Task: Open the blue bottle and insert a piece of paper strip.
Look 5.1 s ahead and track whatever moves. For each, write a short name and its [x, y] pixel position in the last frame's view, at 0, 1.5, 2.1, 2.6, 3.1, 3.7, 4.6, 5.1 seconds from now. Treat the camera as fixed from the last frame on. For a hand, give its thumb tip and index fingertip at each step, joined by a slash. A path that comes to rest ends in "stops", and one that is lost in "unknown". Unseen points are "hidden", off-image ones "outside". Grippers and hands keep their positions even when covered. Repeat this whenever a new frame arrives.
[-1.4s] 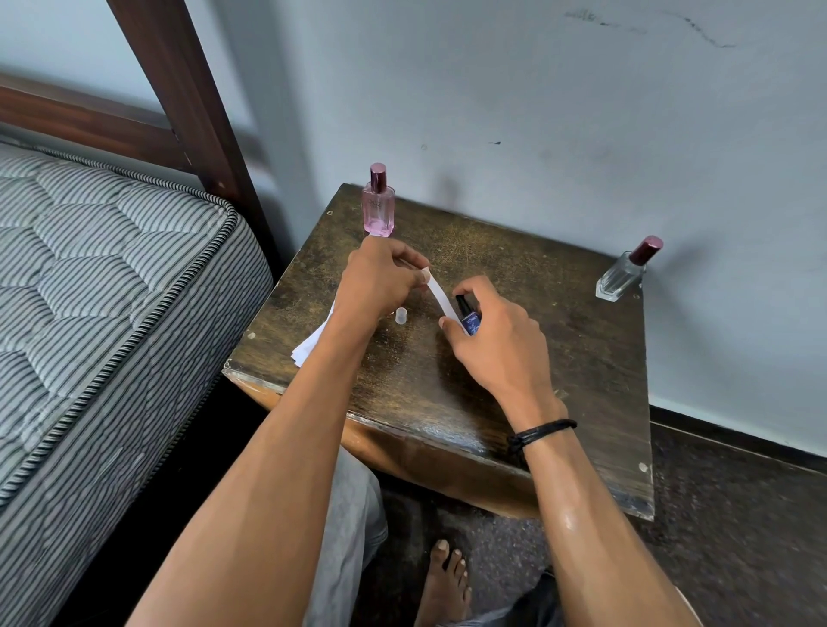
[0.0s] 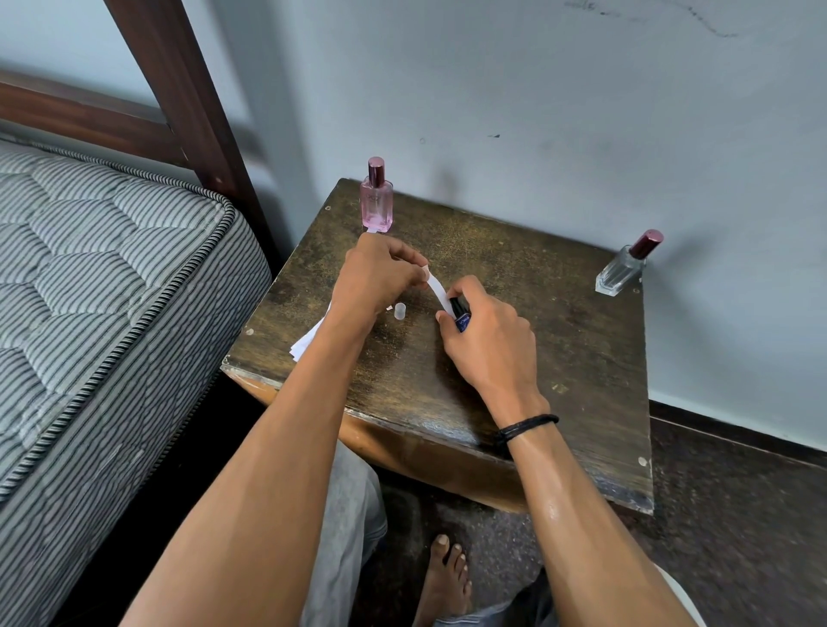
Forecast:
small blue spray bottle: [461, 317] [503, 284] [513, 293] [511, 294] [507, 298] [499, 294] [484, 300] [483, 301]
small clear plastic cap: [399, 310] [399, 310] [399, 310] [399, 310] [399, 310] [398, 309] [480, 249] [495, 271]
white paper strip: [441, 296] [448, 309] [447, 326] stops
left hand: [424, 278]/[426, 270] [426, 280]/[426, 270] [443, 287]/[442, 282] [445, 289]/[444, 283] [438, 281]/[442, 272] [405, 328]/[421, 304] [478, 256]/[483, 239] [488, 275]/[504, 262]
right hand: [441, 309]/[452, 296] [476, 263]/[487, 254] [508, 256]/[510, 255] [497, 264]/[508, 249] [492, 275]/[506, 243] [489, 277]/[502, 250] [487, 302]/[481, 269] [482, 302]/[479, 269]

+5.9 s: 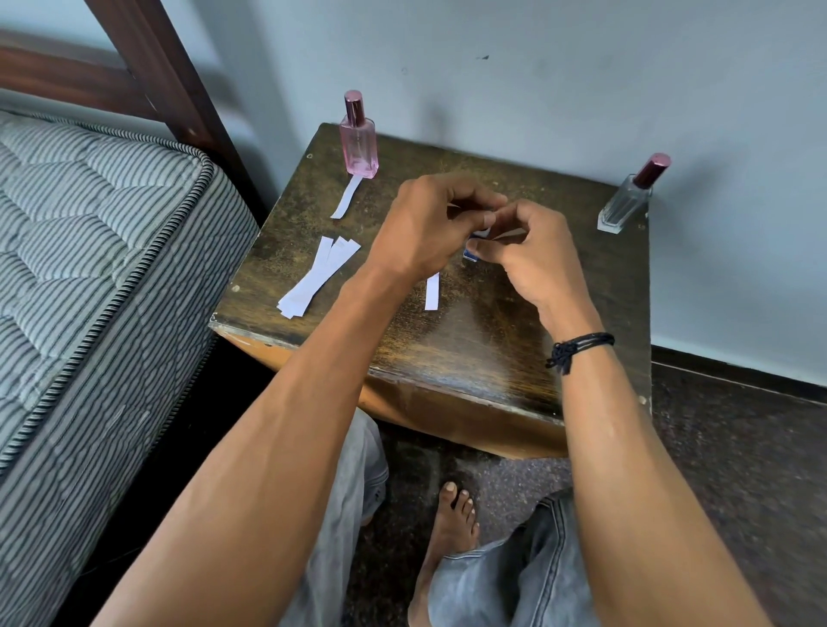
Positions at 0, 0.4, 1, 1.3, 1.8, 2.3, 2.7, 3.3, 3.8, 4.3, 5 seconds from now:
small blue spray bottle: [473, 248] [473, 246] [471, 235] [477, 230] [495, 194] [485, 216] [481, 243] stops
small clear plastic cap: hidden hidden [478, 209] [483, 204] [509, 166] [489, 186] [488, 220] stops
white paper strip: [433, 287] [433, 287] [433, 287] [433, 287] [433, 287] [430, 267] [427, 262] [448, 199] [458, 184] [468, 205] [468, 210]
left hand: [485, 216]/[496, 201] [483, 221]/[495, 205] [446, 204]/[455, 182] [421, 214]/[425, 205] [440, 249]/[439, 226] [437, 245]/[437, 224] [431, 238]/[436, 229] [450, 170]/[452, 102] [435, 166]/[439, 133] [434, 234]/[460, 228] [447, 238]/[463, 231]
right hand: [465, 244]/[484, 232] [467, 244]/[487, 232] [461, 243]/[475, 229] [466, 238]/[479, 225] [490, 194]/[498, 179] [479, 220]/[486, 205] [481, 257]/[479, 229] [511, 148]/[511, 131] [474, 154]/[477, 144] [481, 179]/[481, 170] [480, 183]/[475, 182]

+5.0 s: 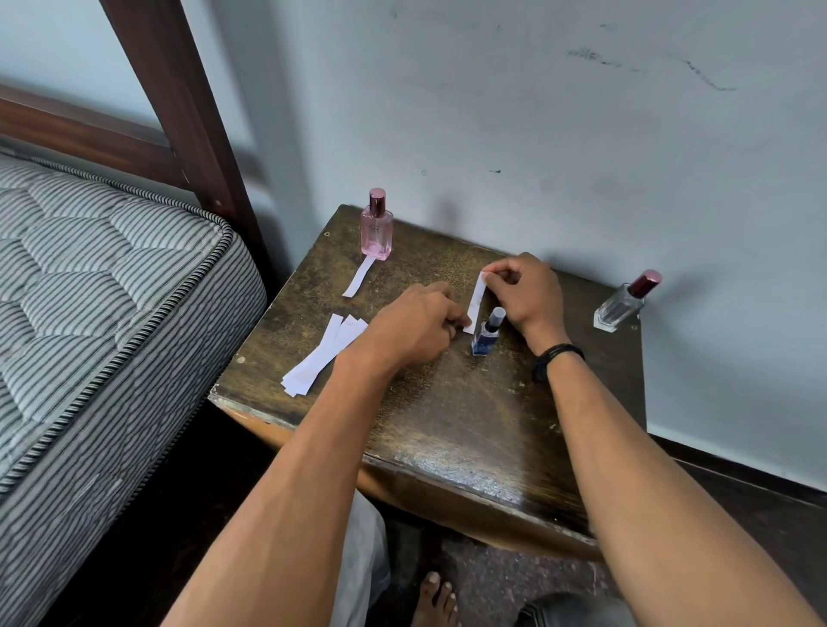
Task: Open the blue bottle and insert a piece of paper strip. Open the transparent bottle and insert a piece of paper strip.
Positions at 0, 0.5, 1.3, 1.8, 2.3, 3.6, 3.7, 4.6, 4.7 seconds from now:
small blue spray bottle: [487, 336] [487, 336] [487, 336] [487, 336] [486, 336] [492, 261] stops
small clear plastic cap: [496, 317] [496, 317] [496, 317] [496, 317] [496, 318] [500, 241] stops
left hand: [453, 324]/[468, 318] [456, 328]/[469, 316] [455, 328]/[467, 318] [461, 350]/[461, 327] [467, 350]/[471, 336] [457, 298]/[475, 259] [458, 299]/[475, 260] [451, 301]/[464, 265] [441, 296]/[455, 262]
right hand: [485, 274]/[480, 273] [488, 276]/[484, 274] [493, 272]/[487, 271] [527, 294]/[515, 283] [482, 352]/[484, 324] [493, 278]/[499, 252] [493, 279]/[500, 252] [503, 288]/[521, 248] [511, 289]/[530, 249]

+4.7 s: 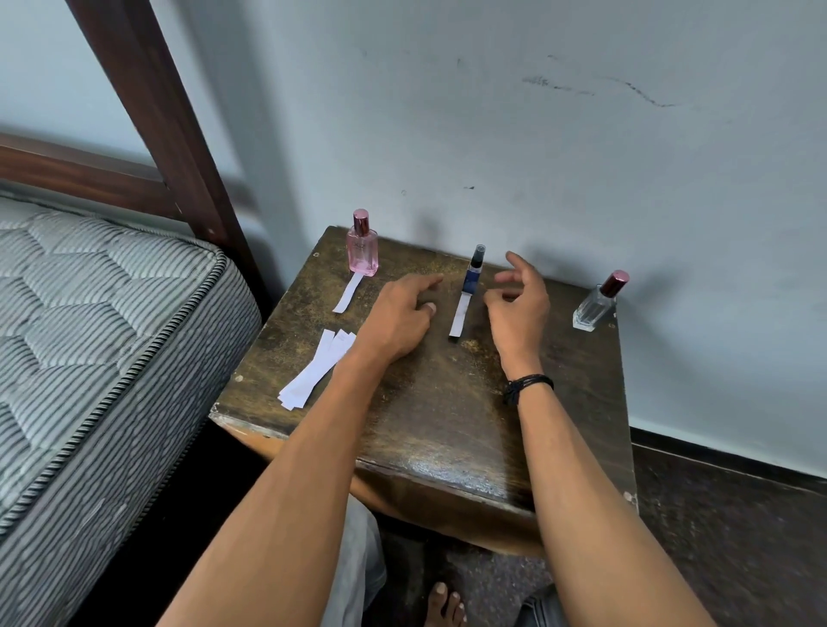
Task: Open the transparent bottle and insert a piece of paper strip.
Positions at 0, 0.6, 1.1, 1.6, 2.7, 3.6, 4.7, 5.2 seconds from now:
white paper strip: hidden hidden [322, 363] [320, 365] [355, 358] [464, 347] [478, 398] [480, 406]
left hand: [427, 307]/[438, 274] [276, 362]/[286, 349] [307, 382]/[303, 364] [306, 385]/[306, 364] [373, 351]/[370, 351] [441, 371]/[443, 361] [465, 365]/[459, 338] [456, 364]/[459, 366]
right hand: [492, 296]/[507, 257] [393, 356]/[376, 353] [332, 355]/[348, 327] [332, 355]/[345, 332] [379, 320]/[375, 311] [492, 320]/[498, 306] [476, 341]/[471, 330] [622, 306]/[630, 292]

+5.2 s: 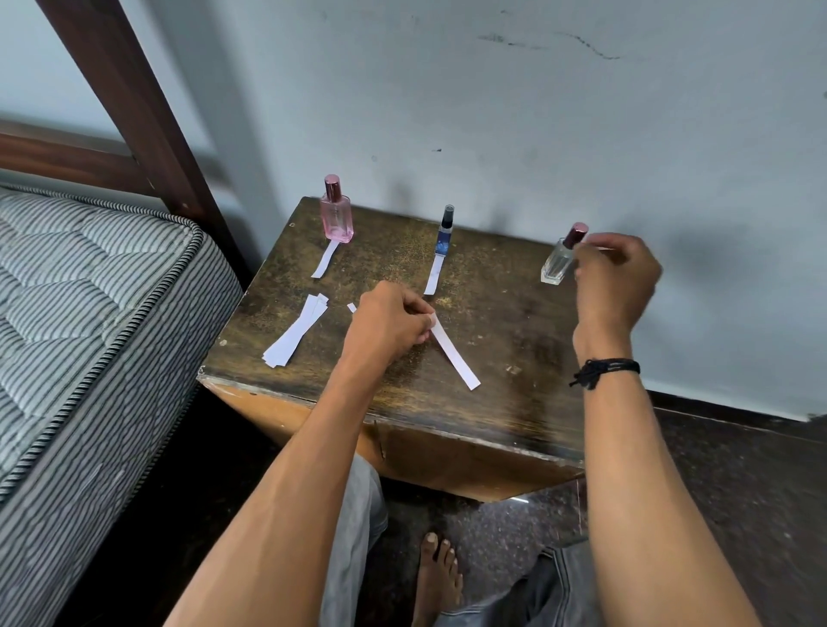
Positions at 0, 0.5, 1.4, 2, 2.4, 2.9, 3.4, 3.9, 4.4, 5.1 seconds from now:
transparent glass spray bottle: [558, 262] [560, 260] [545, 261] [448, 291] [439, 298] [459, 286] [479, 282] [487, 309] [491, 352] [484, 352]
metallic maroon bottle cap: [575, 235] [574, 236] [562, 232] [440, 250] [418, 250] [386, 298] [394, 309] hidden hidden hidden
left hand: [430, 318]/[433, 320] [427, 325]/[427, 328] [424, 311]/[419, 320] [434, 261]/[430, 238] [420, 252]/[418, 239] [395, 303]/[388, 291] [400, 324]/[402, 304] [432, 325]/[423, 300] [425, 333]/[425, 318] [423, 327]/[424, 327]
right hand: [580, 253]/[586, 239] [527, 261]/[566, 240] [541, 256]/[556, 240] [444, 291]/[439, 264] [432, 302]/[425, 269] [455, 282]/[453, 232] [462, 275]/[472, 230] [460, 302]/[460, 266] [472, 340]/[470, 307] [456, 356]/[448, 323]

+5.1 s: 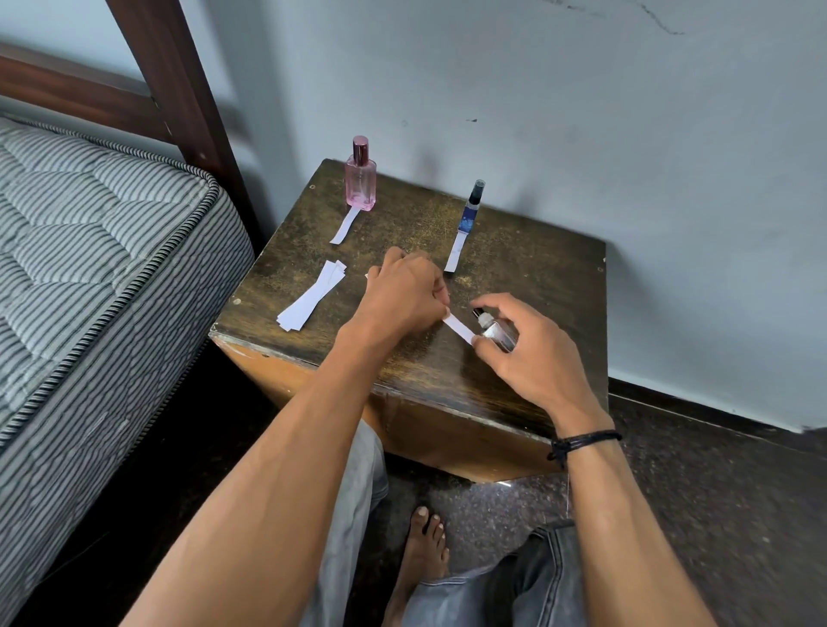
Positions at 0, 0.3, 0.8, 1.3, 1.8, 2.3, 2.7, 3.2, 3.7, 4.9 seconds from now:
white paper strip: [464, 331] [469, 332] [478, 314] [476, 307] [469, 301] [469, 301] [471, 301] [475, 302] [473, 300] [482, 305]
transparent glass spray bottle: [501, 335] [511, 325] [512, 330] [506, 317] [492, 315] [490, 314] [493, 313] [498, 315] [496, 312] [546, 315]
left hand: [442, 304]/[443, 304] [442, 295]/[445, 291] [451, 292]/[460, 292] [444, 288]/[464, 294] [446, 289]/[461, 283] stops
right hand: [474, 336]/[470, 302] [482, 321]/[483, 289] [490, 306]/[494, 284] [487, 318]/[489, 287] [475, 313]/[479, 287] [472, 314]/[476, 289] [473, 312]/[480, 288] [479, 314]/[487, 289] [478, 310]/[487, 292] [533, 288]/[542, 267]

